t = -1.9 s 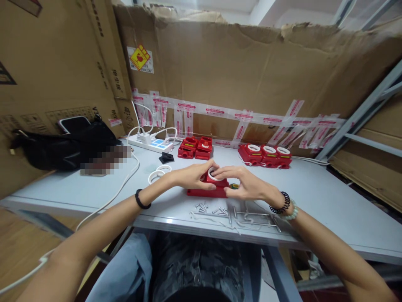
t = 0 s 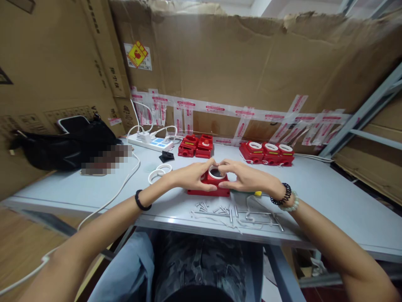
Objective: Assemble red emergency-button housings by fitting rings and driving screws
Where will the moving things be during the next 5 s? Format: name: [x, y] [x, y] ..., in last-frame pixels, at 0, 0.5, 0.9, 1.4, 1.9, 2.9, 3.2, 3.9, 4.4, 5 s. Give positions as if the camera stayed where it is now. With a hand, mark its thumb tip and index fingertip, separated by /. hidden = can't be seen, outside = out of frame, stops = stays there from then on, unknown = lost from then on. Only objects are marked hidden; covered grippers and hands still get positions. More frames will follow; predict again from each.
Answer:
green and yellow screwdriver: [256, 194] [256, 194] [256, 194] [240, 187] [251, 171] [249, 166] [260, 152] [251, 151] [247, 152] [240, 151]
left hand: [217, 191]/[212, 175] [216, 194]/[217, 172] stops
right hand: [220, 186]/[223, 182] [221, 188]/[220, 180] [222, 188]/[220, 176] [236, 195]/[236, 189] [249, 149]/[256, 152] [252, 145]/[262, 147] [270, 133]/[279, 138] [257, 135]/[268, 139] [250, 138]/[262, 141] [237, 139]/[240, 135]

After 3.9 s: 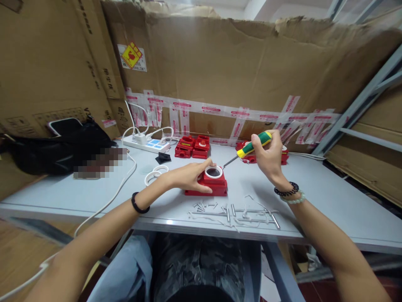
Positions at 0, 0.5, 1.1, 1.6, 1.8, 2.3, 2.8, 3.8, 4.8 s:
green and yellow screwdriver: [246, 150] [243, 152] [236, 150] [229, 146] stops
right hand: [252, 135]/[263, 138] [245, 137]/[257, 140] [233, 139]/[236, 134] [227, 135]/[223, 123] [223, 138]/[223, 127] [223, 140]/[224, 128] [225, 135]/[222, 122] [226, 136]/[222, 124] [225, 132]/[222, 134]

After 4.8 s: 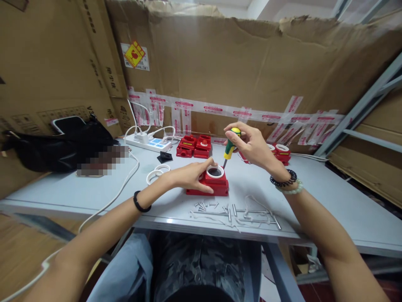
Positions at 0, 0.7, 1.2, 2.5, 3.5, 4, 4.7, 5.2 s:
green and yellow screwdriver: [229, 148] [229, 148] [232, 148] [229, 146] [234, 174] [245, 167] [253, 159] [247, 160]
right hand: [227, 132]/[224, 133] [223, 135]/[223, 129] [226, 131]/[235, 135] [224, 134]/[228, 133] [231, 158]/[237, 157] [247, 145]/[253, 147] [259, 137]/[264, 140] [250, 142]/[255, 144]

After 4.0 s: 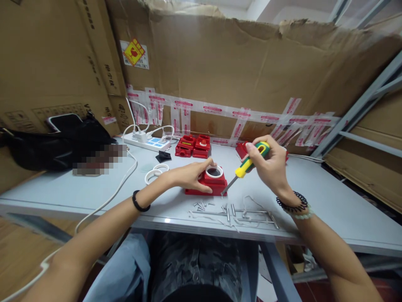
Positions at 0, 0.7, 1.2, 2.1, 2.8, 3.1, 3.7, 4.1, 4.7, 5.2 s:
green and yellow screwdriver: [245, 167] [252, 159] [246, 161] [231, 160] stops
right hand: [247, 146]/[252, 148] [258, 138]/[264, 141] [250, 142]/[255, 145] [227, 148]/[227, 138] [232, 152]/[224, 136] [232, 148]/[227, 139] [232, 149]/[235, 141] [230, 150]/[233, 142] [231, 152]/[228, 143] [229, 148]/[235, 146]

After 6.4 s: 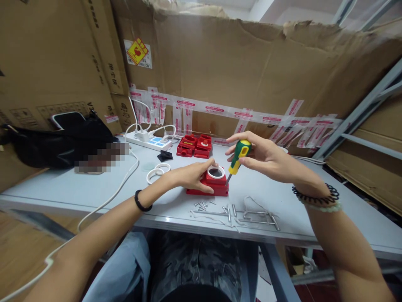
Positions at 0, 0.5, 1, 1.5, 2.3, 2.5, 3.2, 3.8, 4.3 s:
red button housing with white ring: [210, 183] [210, 184] [210, 183] [211, 178] [211, 173] stops
green and yellow screwdriver: [236, 163] [234, 164] [238, 162] [234, 154] [245, 167] [243, 169] [233, 184] [230, 190] [238, 186]
left hand: [214, 193]/[219, 171] [215, 194]/[220, 169] [214, 194]/[220, 169] [217, 187]/[218, 164] [216, 165]/[217, 151] [215, 172]/[222, 150] [206, 180]/[219, 156] [208, 179]/[213, 160] [212, 182]/[213, 156]
right hand: [238, 160]/[229, 146] [227, 147]/[235, 146] [232, 155]/[240, 146] [228, 141]/[237, 141] [242, 150]/[251, 150] [239, 155]/[247, 153] [229, 182]/[239, 180] [228, 194]/[234, 199] [233, 179]/[240, 186]

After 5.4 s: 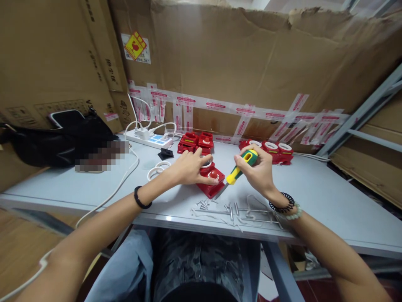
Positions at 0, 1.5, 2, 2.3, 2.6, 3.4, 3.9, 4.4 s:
green and yellow screwdriver: [236, 173] [249, 153] [247, 154] [248, 155] [247, 156] [228, 150] [231, 150] [233, 150]
right hand: [234, 157]/[240, 158] [253, 137]/[259, 140] [252, 138]/[257, 142] [253, 139]/[258, 142] [251, 141]/[256, 144] [217, 135]/[224, 135] [229, 141]/[224, 132] [230, 133]/[234, 134]

